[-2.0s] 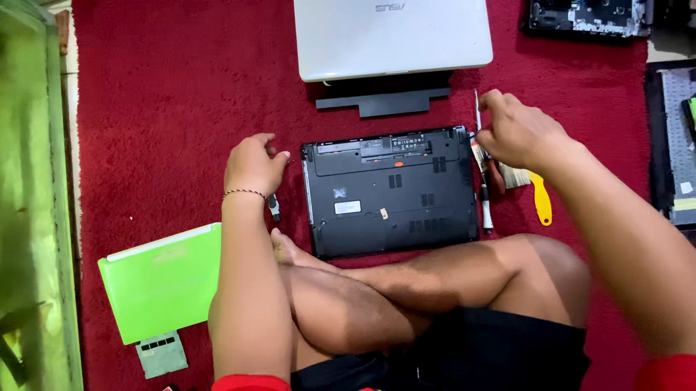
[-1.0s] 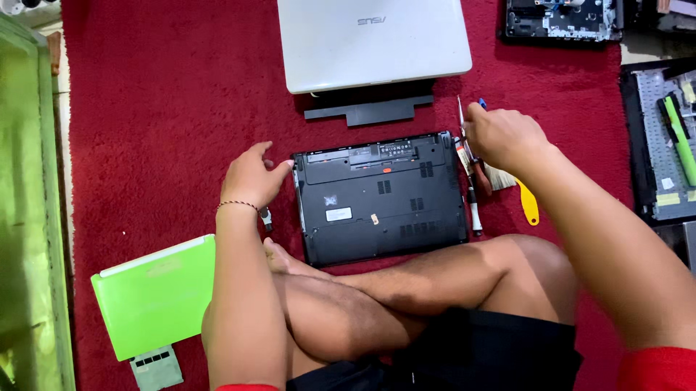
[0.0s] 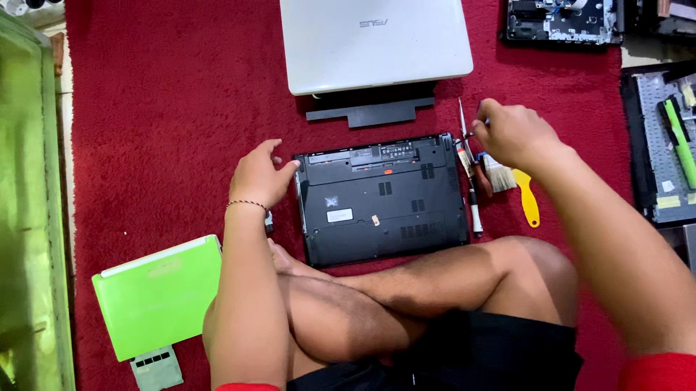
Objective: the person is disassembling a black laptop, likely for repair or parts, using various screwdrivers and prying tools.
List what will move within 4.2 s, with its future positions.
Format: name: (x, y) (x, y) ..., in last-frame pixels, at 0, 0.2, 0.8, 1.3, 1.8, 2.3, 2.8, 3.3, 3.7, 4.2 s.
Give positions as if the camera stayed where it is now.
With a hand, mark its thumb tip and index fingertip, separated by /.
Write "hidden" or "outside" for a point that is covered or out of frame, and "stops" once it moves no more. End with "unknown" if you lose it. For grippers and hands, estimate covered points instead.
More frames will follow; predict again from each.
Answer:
red-handled small screwdriver: (474, 130) (473, 126) (435, 122) (479, 125) (470, 125) (467, 125) (464, 125) (462, 129) (469, 130) (463, 133)
left hand: (293, 167)/(281, 146) (316, 159)/(319, 137) (343, 156)/(347, 152) (285, 166)/(282, 162) (283, 168)/(280, 163) (296, 161)/(293, 152) (307, 165)/(299, 154) (288, 158)/(297, 153) (284, 156)/(296, 148) (289, 168)/(290, 155)
right hand: (477, 124)/(485, 123) (476, 123)/(479, 121) (446, 123)/(446, 115) (484, 118)/(491, 119) (475, 121)/(481, 120) (469, 122)/(477, 118) (467, 119)/(476, 118) (467, 133)/(465, 127) (480, 129)/(479, 125) (467, 131)/(478, 124)

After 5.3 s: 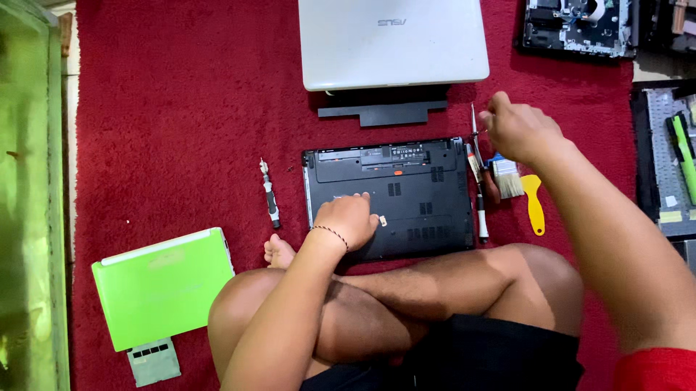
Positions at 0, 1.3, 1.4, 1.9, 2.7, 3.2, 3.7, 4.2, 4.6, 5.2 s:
red-handled small screwdriver: (480, 131) (475, 135) (476, 132) (478, 131) (478, 131) (478, 131) (478, 132) (467, 132) (433, 145) (471, 130)
left hand: (372, 216)/(364, 198) (377, 215)/(363, 203) (377, 214)/(362, 203) (382, 217)/(365, 216) (386, 220)/(371, 219) (385, 219)/(378, 196) (386, 219)/(377, 197) (385, 190)/(384, 170) (384, 163)/(387, 159) (295, 170)/(297, 174)
right hand: (484, 117)/(495, 113) (477, 131)/(482, 112) (481, 125)/(486, 117) (483, 126)/(490, 113) (483, 122)/(488, 107) (484, 132)/(481, 107) (487, 123)/(489, 120) (488, 124)/(487, 119) (454, 131)/(451, 129) (476, 133)/(477, 126)

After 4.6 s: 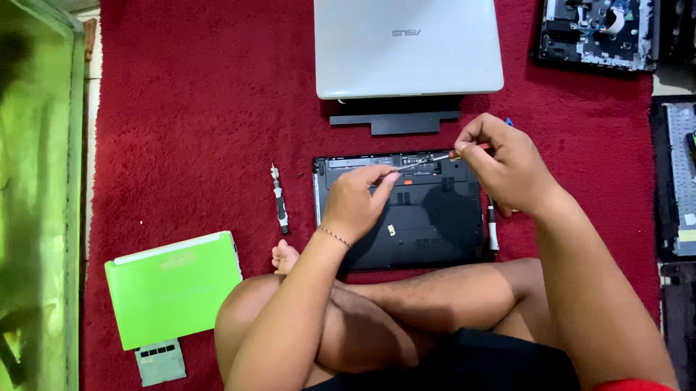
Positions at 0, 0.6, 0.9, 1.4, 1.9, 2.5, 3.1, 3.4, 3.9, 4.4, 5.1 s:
red-handled small screwdriver: (444, 157) (483, 142) (480, 145) (479, 144) (477, 143) (468, 145) (465, 149) (467, 146) (470, 145) (467, 145) (472, 141)
left hand: (394, 175)/(397, 170) (305, 178)/(307, 181) (291, 177)/(288, 182) (294, 177)/(286, 179) (293, 174)/(289, 178) (317, 177)/(318, 173) (337, 186)/(335, 175) (321, 190)/(318, 176) (329, 191)/(324, 169) (330, 191)/(324, 178) (363, 197)/(357, 168)
right hand: (466, 145)/(462, 142) (488, 145)/(489, 139) (485, 143)/(488, 139) (482, 146)/(485, 139) (481, 143)/(483, 137) (475, 149)/(479, 145) (468, 148)/(473, 144) (471, 142)/(490, 137) (471, 146)/(482, 137) (467, 134)/(481, 131) (473, 140)/(473, 123)

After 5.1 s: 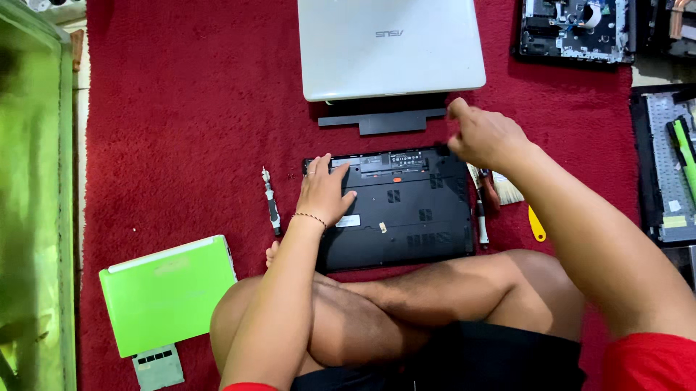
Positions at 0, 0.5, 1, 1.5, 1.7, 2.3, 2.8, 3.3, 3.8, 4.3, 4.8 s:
red-handled small screwdriver: (456, 136) (455, 136) (451, 136) (446, 136) (425, 145) (418, 149) (418, 145) (412, 146) (397, 147) stops
left hand: (353, 195)/(346, 167) (352, 196)/(346, 169) (352, 195)/(347, 168) (372, 177)/(373, 159) (380, 174)/(383, 162) (374, 170)/(379, 166) (352, 185)/(351, 186) (347, 187)/(348, 192) (346, 194)/(344, 200) stops
right hand: (456, 135)/(455, 119) (458, 128)/(463, 121) (458, 131)/(459, 123) (460, 132)/(457, 122) (438, 143)/(437, 133) (428, 146)/(427, 140) (424, 145)/(422, 139) (416, 147)/(415, 141) (401, 140)/(414, 141) (401, 145)/(406, 137) (397, 134)/(414, 134)

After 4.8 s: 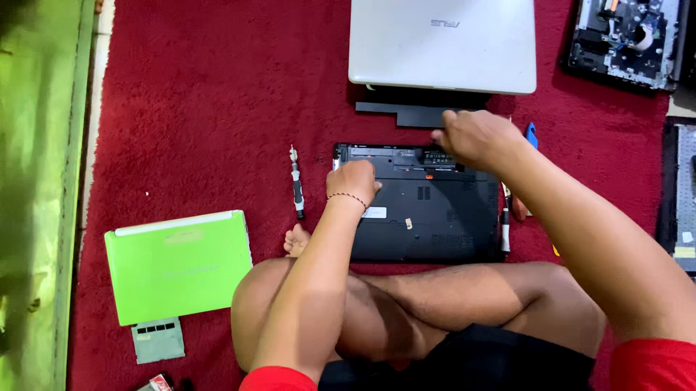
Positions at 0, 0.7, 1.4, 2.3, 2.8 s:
red-handled small screwdriver: (437, 142) (436, 141) (440, 142) (440, 145) (456, 133)
left hand: (373, 185)/(371, 187) (368, 185)/(363, 179) (365, 188)/(366, 191) (372, 188)/(373, 195) (398, 150)/(402, 144)
right hand: (438, 130)/(454, 132) (441, 144)/(439, 131) (443, 144)/(442, 121) (445, 140)/(448, 127) (475, 126)/(466, 124)

